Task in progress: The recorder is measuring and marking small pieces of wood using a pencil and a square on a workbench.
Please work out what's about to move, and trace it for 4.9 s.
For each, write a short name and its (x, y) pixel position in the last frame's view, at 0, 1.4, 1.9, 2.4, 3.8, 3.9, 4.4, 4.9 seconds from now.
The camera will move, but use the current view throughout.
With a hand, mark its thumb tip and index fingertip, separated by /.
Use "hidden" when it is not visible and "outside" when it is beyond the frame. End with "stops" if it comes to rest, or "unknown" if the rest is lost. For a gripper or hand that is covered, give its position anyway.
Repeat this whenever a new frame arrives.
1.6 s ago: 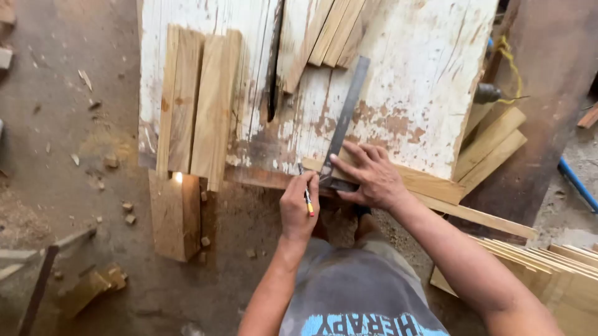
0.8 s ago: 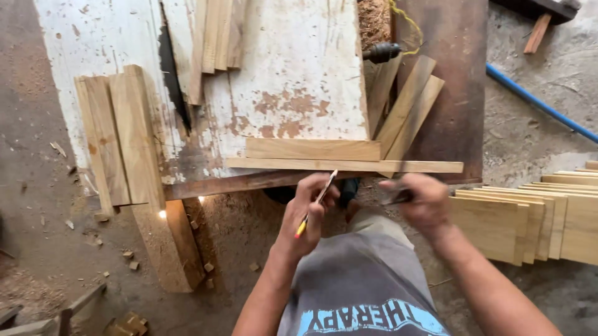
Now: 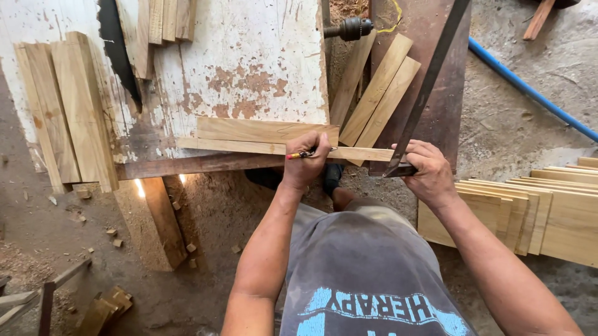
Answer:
pencil with yellow and red end: (308, 153) (266, 148) (199, 158) (174, 164) (186, 188) (193, 184) (198, 170) (194, 173)
metal try square: (425, 98) (391, 58) (389, 86) (381, 87) (218, 169) stops
long pale wood strip: (285, 149) (271, 150) (208, 157) (198, 151) (218, 137) stops
left hand: (326, 134)/(314, 152) (263, 118)/(271, 104) (208, 135)/(196, 140) (169, 142)/(169, 153) (186, 167)/(182, 159) (193, 163)/(187, 157) (201, 151)/(195, 150) (199, 155)/(197, 160)
right hand: (394, 167)/(396, 157) (394, 131)/(392, 132) (371, 108)/(391, 90) (470, 110)/(459, 117) (230, 142)/(210, 128) stops

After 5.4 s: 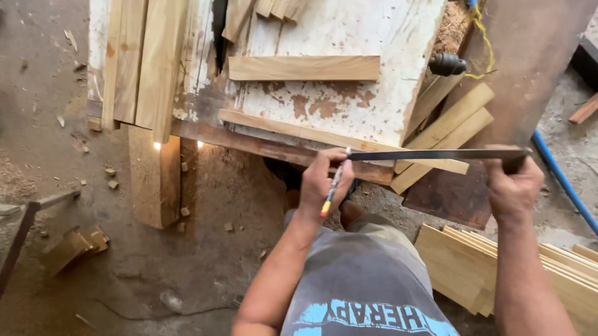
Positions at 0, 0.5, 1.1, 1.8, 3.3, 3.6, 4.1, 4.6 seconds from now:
pencil with yellow and red end: (335, 185) (355, 178) (338, 180) (189, 145) (196, 131) (152, 106) (155, 123) (162, 110)
metal try square: (444, 155) (455, 152) (456, 148) (514, 153) (382, 215) (325, 156) (337, 197) (449, 250)
long pale wood strip: (342, 141) (359, 148) (355, 146) (172, 51) (125, 45) stops
short flat wooden board: (304, 68) (304, 68) (304, 68) (304, 68) (304, 68) (321, 86) (342, 115) (475, 226)
pair of short wooden boards: (140, 61) (140, 61) (140, 61) (140, 61) (159, 69) (178, 71) (160, 68) (160, 65)
narrow wooden stick: (170, 67) (170, 67) (170, 67) (170, 67) (198, 70) (209, 88) stops
left hand: (345, 163)/(338, 156) (365, 156)/(359, 160) (350, 159)/(345, 159) (188, 119)/(176, 110) (192, 104)/(178, 90) (158, 91)/(154, 79) (185, 122)/(156, 102) (189, 110)/(155, 90)
right hand: (479, 161)/(479, 158) (473, 174)/(470, 174) (470, 174)/(468, 175) (495, 174)/(489, 176) (380, 188)/(366, 181) (332, 89)/(340, 69) (358, 137)/(372, 115) (477, 226)/(469, 232)

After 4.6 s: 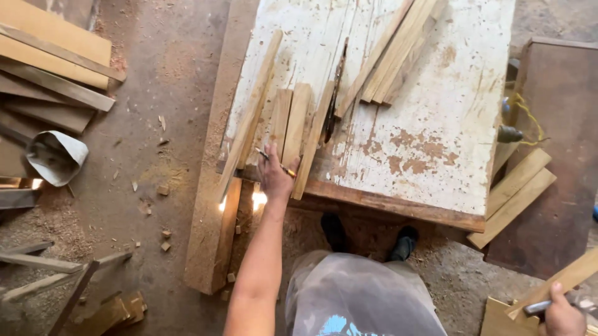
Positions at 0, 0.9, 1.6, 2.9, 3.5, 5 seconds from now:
pencil with yellow and red end: (276, 162) (550, 257) (540, 263) (367, 150) (372, 87) (360, 200)
metal try square: (540, 307) (536, 283) (551, 307) (476, 152) (472, 110) (472, 110)
short flat wooden board: (559, 283) (543, 270) (553, 268) (591, 247) stops
pair of short wooden boards: (288, 128) outside (566, 245) (566, 228) stops
long reddish wood strip: (374, 58) (374, 58) (374, 58) (374, 58) (405, 37) (450, 210)
short flat wooden board: (514, 207) (514, 207) (514, 207) (386, 174) (389, 181) (412, 179)
short flat wooden board: (517, 182) (517, 182) (517, 182) (403, 159) (406, 165) (426, 165)
left hand: (297, 164)/(274, 147) (578, 284)/(554, 236) (558, 285)/(543, 245) (355, 171)/(385, 150) (373, 88)/(372, 80) (365, 185)/(372, 176)
right hand: (559, 283)/(549, 290) (534, 293)/(563, 299) (542, 292)/(533, 294) (478, 153)/(478, 156) (403, 193)/(417, 164) (448, 220)/(453, 195)

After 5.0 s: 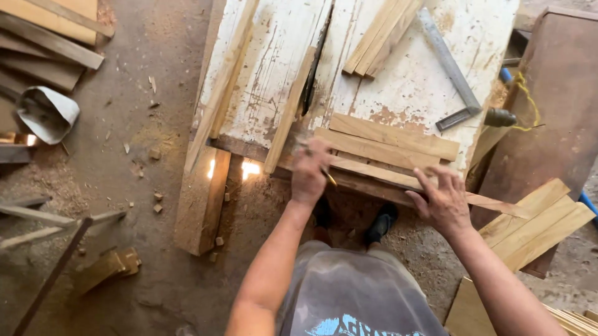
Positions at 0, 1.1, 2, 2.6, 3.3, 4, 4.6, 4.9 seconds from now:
pencil with yellow and red end: (322, 170) (315, 156) (373, 126) (285, 160) (289, 169) (289, 165) (290, 190) (287, 178)
metal try square: (453, 73) (453, 73) (473, 73) (341, 168) (316, 174) (314, 167) (319, 161) (318, 162)
long reddish wood strip: (411, 184) (425, 194) (406, 179) (406, 179) (406, 179) (391, 181) (403, 179) (403, 181)
short flat wooden board: (377, 151) (373, 168) (396, 168) (381, 164) (384, 163) (378, 162) stops
short flat wooden board: (393, 136) (393, 136) (421, 143) (419, 114) stops
left hand: (329, 155)/(336, 147) (326, 172)/(332, 145) (376, 135)/(392, 119) (300, 156)/(299, 147) (299, 160)/(296, 148) (304, 159)/(298, 152) (300, 176)/(296, 165) (297, 164)/(298, 157)
right hand: (410, 194)/(418, 169) (382, 191)/(389, 160) (482, 108)/(517, 102) (369, 144)/(360, 126) (333, 168)/(325, 138) (331, 177)/(328, 131) (334, 170)/(326, 135) (334, 169)/(325, 134)

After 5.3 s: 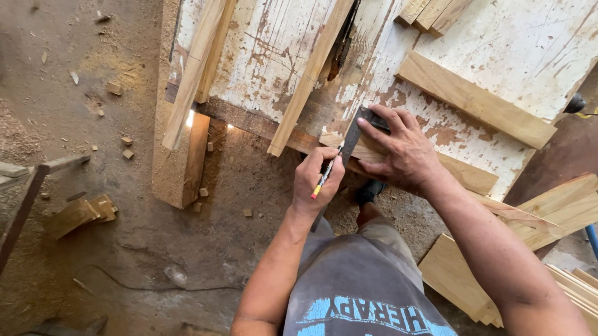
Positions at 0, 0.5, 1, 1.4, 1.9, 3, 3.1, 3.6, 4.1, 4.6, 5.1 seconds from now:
pencil with yellow and red end: (327, 172) (318, 165) (302, 178) (323, 208) (412, 268) (463, 266) (474, 264) (491, 251) (473, 240) (424, 182) (446, 172)
metal try square: (346, 154) (340, 161) (340, 159) (347, 157) (496, 235) (470, 199) (473, 198) (479, 193) (480, 202) outside outside
long reddish wood strip: (444, 187) (441, 186) (444, 181) (443, 191) (454, 187) (454, 187) (454, 187) (454, 187) (454, 187) (456, 186) (533, 140)
short flat wooden board: (423, 161) (424, 160) (428, 157) (432, 166) (468, 170) (451, 165) (457, 166) (481, 173) (519, 185) (571, 209) (571, 209)
left hand: (339, 158)/(334, 153) (334, 150)/(331, 151) (314, 166)/(311, 161) (342, 196)/(331, 180) (430, 264)/(436, 245) (481, 251)/(464, 225) (494, 254)/(475, 227) (503, 233)/(506, 225) (488, 226)/(484, 213) (437, 188)/(443, 168) (466, 156)/(474, 144)
right hand: (363, 165)/(358, 121) (361, 166)/(358, 123) (364, 166)/(362, 124) (364, 169)/(365, 125) (507, 212)/(532, 189) (459, 160)/(454, 137) (460, 162)/(455, 138) (463, 165)/(456, 140) (473, 161)/(467, 139) (597, 195)/(588, 203) outside

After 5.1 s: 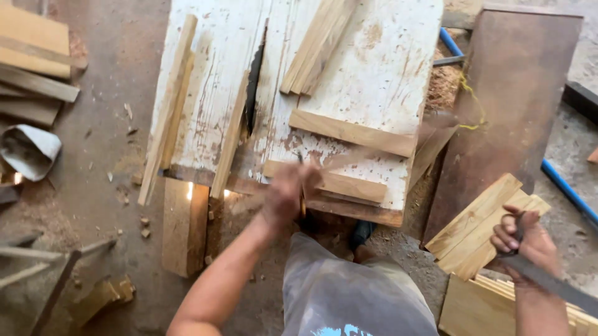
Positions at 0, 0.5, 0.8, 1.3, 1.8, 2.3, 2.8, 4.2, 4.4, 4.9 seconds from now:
pencil with yellow and red end: (302, 189) (313, 82) (316, 113) (288, 91) (312, 196) (305, 290) (218, 280) (233, 285) (233, 277) (239, 268)
metal try square: (542, 278) (506, 326) (426, 275) (428, 283) (498, 226) (345, 270) (222, 216) (222, 215) (221, 208) (236, 200)
long reddish wood strip: (360, 154) (259, 98) stops
short flat wooden board: (327, 182) (327, 182) (325, 204) (327, 214) (341, 201) stops
short narrow wooden stick: (304, 45) (313, 34) (306, 54) (321, 34) (340, 185) (311, 201) (313, 198) (342, 154) (348, 153) (324, 165)
left hand: (315, 175)/(312, 166) (325, 84)/(316, 62) (326, 108)/(322, 94) (299, 95)/(292, 83) (317, 220)/(322, 179) (316, 290)/(326, 273) (230, 263)/(227, 254) (240, 257)/(244, 254) (239, 253)/(242, 248) (248, 244)/(252, 241)
right hand: (533, 216)/(501, 216) (503, 270)/(477, 258) (386, 232)/(392, 215) (384, 231)/(384, 206) (504, 189)/(501, 192) (354, 197)/(364, 161) (314, 192)/(314, 178) (348, 143)/(343, 139) (362, 148)/(360, 145) (306, 209)/(310, 192)

